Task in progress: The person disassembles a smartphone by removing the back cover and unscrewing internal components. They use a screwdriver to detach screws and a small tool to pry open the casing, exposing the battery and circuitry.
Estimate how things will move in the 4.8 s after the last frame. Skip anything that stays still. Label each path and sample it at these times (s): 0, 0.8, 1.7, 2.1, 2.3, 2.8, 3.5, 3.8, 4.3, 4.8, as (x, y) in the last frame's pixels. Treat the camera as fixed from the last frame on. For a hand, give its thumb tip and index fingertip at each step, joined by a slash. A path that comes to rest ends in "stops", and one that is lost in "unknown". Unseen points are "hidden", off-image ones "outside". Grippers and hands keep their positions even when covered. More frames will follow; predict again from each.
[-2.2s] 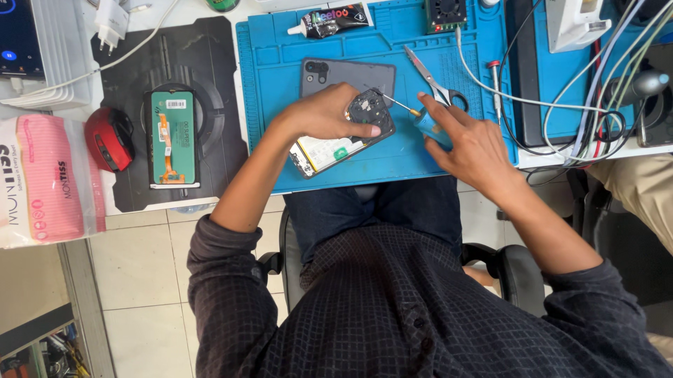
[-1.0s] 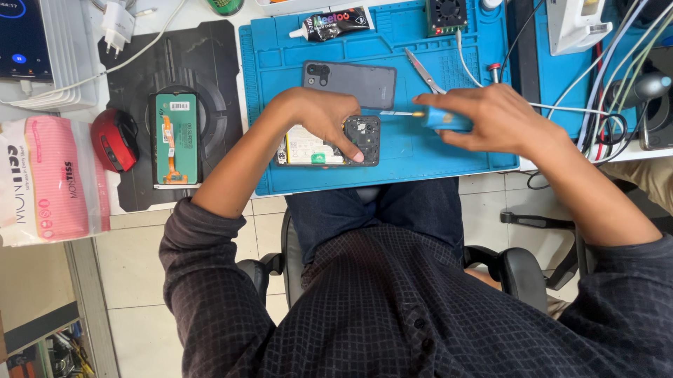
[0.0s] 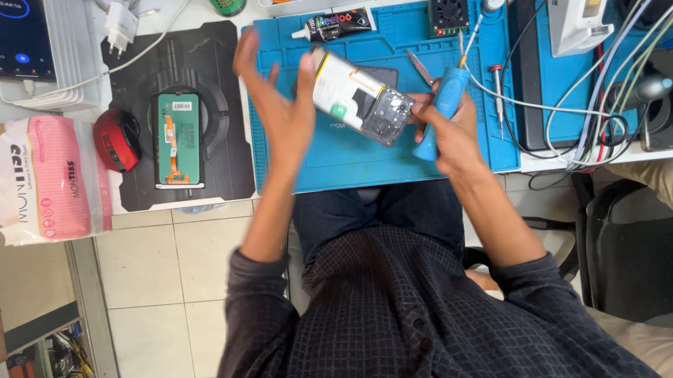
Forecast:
opened smartphone body with exposed battery: (357, 97) (329, 82) (326, 83) (328, 84) (331, 88) (335, 92) (339, 99) stops
blue rotary tool with metal rod: (445, 105) (409, 145) (405, 161) (405, 160) (404, 158) (403, 156) (401, 154) (401, 156) (403, 159) (403, 162)
left hand: (319, 68)/(268, 34) (360, 89)/(345, 65) (359, 93)/(346, 70) (362, 96)/(347, 70) (364, 98)/(349, 72) (368, 103)/(356, 80) (357, 89)/(356, 81) stops
right hand: (417, 106)/(430, 88) (396, 156)/(418, 104) (395, 166)/(403, 115) (395, 165)/(404, 115) (394, 164)/(404, 113) (390, 162)/(402, 109) (390, 162)/(399, 108) (389, 164)/(397, 111) (391, 165)/(399, 113) (391, 168)/(402, 117)

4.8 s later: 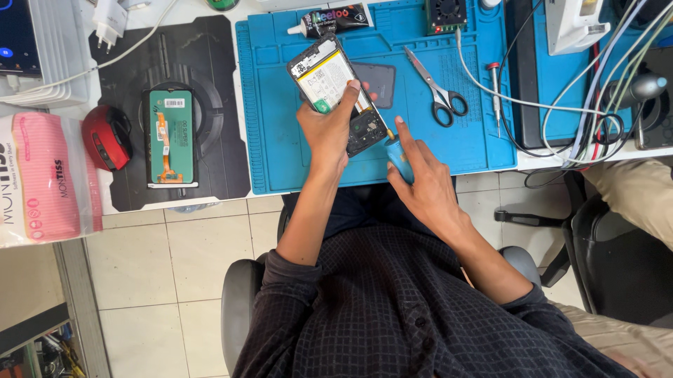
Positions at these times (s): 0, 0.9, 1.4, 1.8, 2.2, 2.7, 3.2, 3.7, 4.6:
opened smartphone body with exposed battery: (336, 96) (344, 101) (341, 99) (347, 102) (349, 103) (347, 103) (347, 102) (348, 102) (360, 114)
blue rotary tool with metal rod: (402, 161) (409, 146) (415, 144) (417, 141) (418, 140) (420, 147) (407, 154) (408, 154) (419, 142)
left hand: (356, 82)/(352, 75) (365, 89)/(364, 85) (362, 85)/(360, 81) (368, 89)/(366, 84) (372, 91)/(370, 86) (364, 88)/(363, 85) (363, 89)/(359, 84) (364, 90)/(361, 85) (382, 100)/(382, 98)
right hand: (390, 167)/(402, 115) (397, 153)/(405, 101) (405, 151)/(405, 103) (409, 149)/(410, 101) (409, 148)/(411, 99) (407, 152)/(424, 102) (395, 161)/(406, 109) (397, 160)/(408, 108) (408, 149)/(414, 99)

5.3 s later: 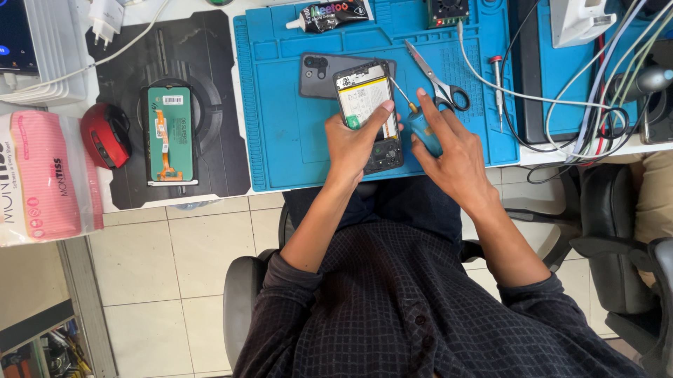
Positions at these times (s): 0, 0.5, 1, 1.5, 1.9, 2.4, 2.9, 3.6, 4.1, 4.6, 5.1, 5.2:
opened smartphone body with exposed battery: (368, 119) (364, 113) (369, 120) (364, 119) (354, 121) (346, 120) stops
blue rotary tool with metal rod: (426, 133) (423, 142) (429, 130) (437, 120) (439, 117) (436, 121) (441, 124) (437, 126) (437, 123) (434, 122) (440, 128) (441, 129)
left hand: (389, 105)/(389, 99) (384, 100)/(385, 98) (389, 106)/(389, 101) (385, 108)/(383, 105) (373, 114)/(370, 108) (364, 121)/(357, 113) (360, 114)/(356, 108) (363, 114)/(352, 104) (363, 120)/(351, 109) (368, 125)/(354, 113) (363, 120)/(348, 112) (363, 121)/(347, 113)
right hand: (415, 140)/(421, 89) (412, 148)/(418, 100) (418, 136)/(424, 87) (424, 129)/(425, 78) (430, 127)/(425, 80) (429, 129)/(421, 86) (432, 135)/(427, 90) (429, 139)/(423, 92) (430, 136)/(423, 89) (425, 135)/(419, 87) (431, 141)/(427, 92) (432, 142)/(428, 93)

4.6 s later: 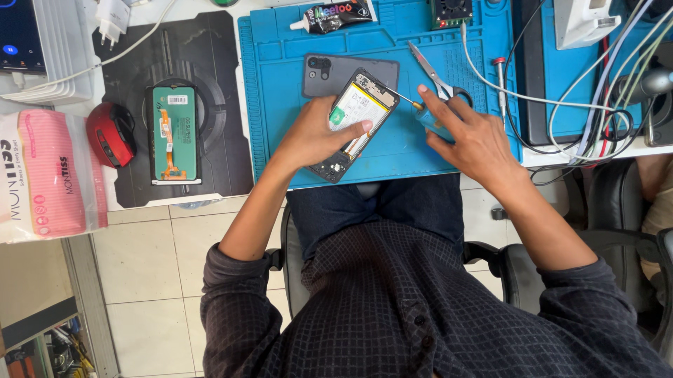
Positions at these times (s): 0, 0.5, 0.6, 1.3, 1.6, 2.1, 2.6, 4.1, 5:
opened smartphone body with exposed battery: (352, 125) (352, 121) (352, 122) (355, 131) (357, 135) (354, 139) (338, 148) (331, 124) (330, 151)
blue rotary tool with metal rod: (437, 124) (444, 130) (444, 130) (434, 131) (433, 131) (432, 132) (436, 132) (442, 147) (446, 138)
left hand: (371, 126)/(358, 113) (366, 121)/(352, 113) (366, 122)/(350, 114) (373, 133)/(359, 117) (374, 139)/(361, 123) (374, 145)/(359, 131) (357, 160)/(346, 142) (349, 135)/(346, 107) (347, 167)/(339, 148)
right hand: (429, 137)/(423, 89) (435, 142)/(431, 93) (435, 143)/(432, 94) (427, 144)/(423, 94) (423, 143)/(420, 93) (424, 143)/(417, 94) (429, 144)/(412, 103) (431, 164)/(422, 119) (442, 148)/(420, 115)

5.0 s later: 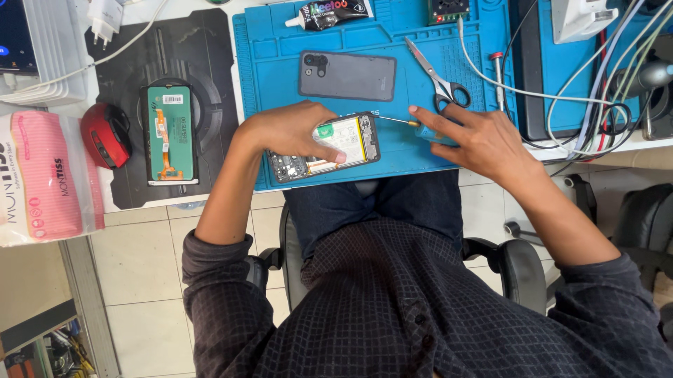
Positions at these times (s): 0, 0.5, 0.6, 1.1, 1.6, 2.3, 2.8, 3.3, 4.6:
opened smartphone body with exposed battery: (324, 147) (323, 154) (323, 155) (329, 159) (360, 134) (362, 129) stops
blue rotary tool with metal rod: (440, 132) (437, 127) (437, 128) (434, 129) (460, 128) (454, 147) (476, 153) (506, 196) (228, 103)
left hand: (341, 163)/(333, 144) (340, 172)/(332, 153) (340, 173)/(332, 152) (343, 177)/(339, 157) (381, 147)/(379, 106) (379, 159)/(380, 98) (399, 157)/(405, 146) (375, 211)/(371, 206) (261, 212)/(263, 212)
right hand: (436, 143)/(413, 110) (438, 147)/(406, 114) (437, 145)/(404, 113) (428, 147)/(398, 110) (459, 102)/(435, 97) (442, 130)/(426, 124) (459, 179)/(438, 147) (506, 224)/(469, 192) (204, 81)/(233, 41)

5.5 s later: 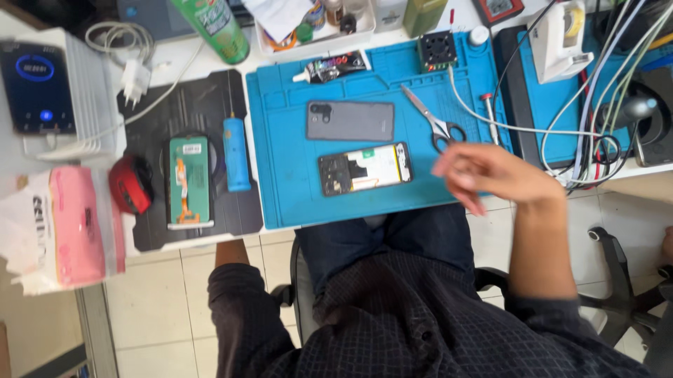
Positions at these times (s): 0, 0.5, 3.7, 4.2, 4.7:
left hand: (237, 182)/(231, 174) (258, 177)/(252, 171) (380, 203)/(364, 128) (370, 208)/(354, 146) (378, 207)/(363, 152)
right hand: (454, 180)/(436, 179) (579, 167)/(548, 160) unknown

